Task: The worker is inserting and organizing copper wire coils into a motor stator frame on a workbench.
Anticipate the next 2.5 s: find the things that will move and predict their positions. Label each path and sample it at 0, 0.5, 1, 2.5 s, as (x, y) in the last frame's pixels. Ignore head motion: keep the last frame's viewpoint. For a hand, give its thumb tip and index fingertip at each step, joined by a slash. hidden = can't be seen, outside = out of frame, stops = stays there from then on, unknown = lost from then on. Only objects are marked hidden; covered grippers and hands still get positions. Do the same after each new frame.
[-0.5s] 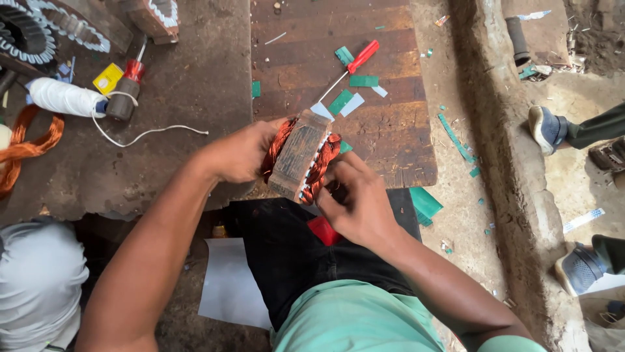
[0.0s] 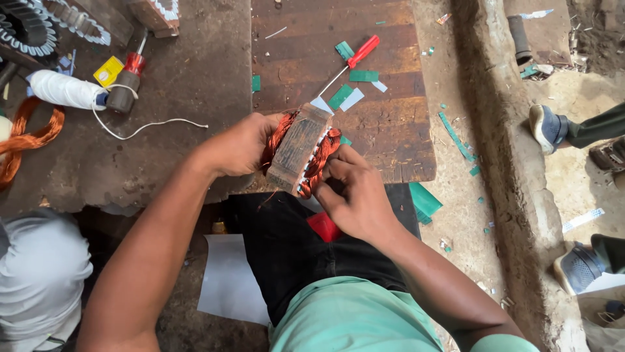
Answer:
left hand: (292, 160)/(305, 145) (284, 159)/(296, 139) (278, 154)/(273, 144) (323, 242)/(324, 228)
right hand: (319, 188)/(324, 183) (325, 195)/(316, 181) (315, 191)/(320, 182) (339, 234)/(337, 226)

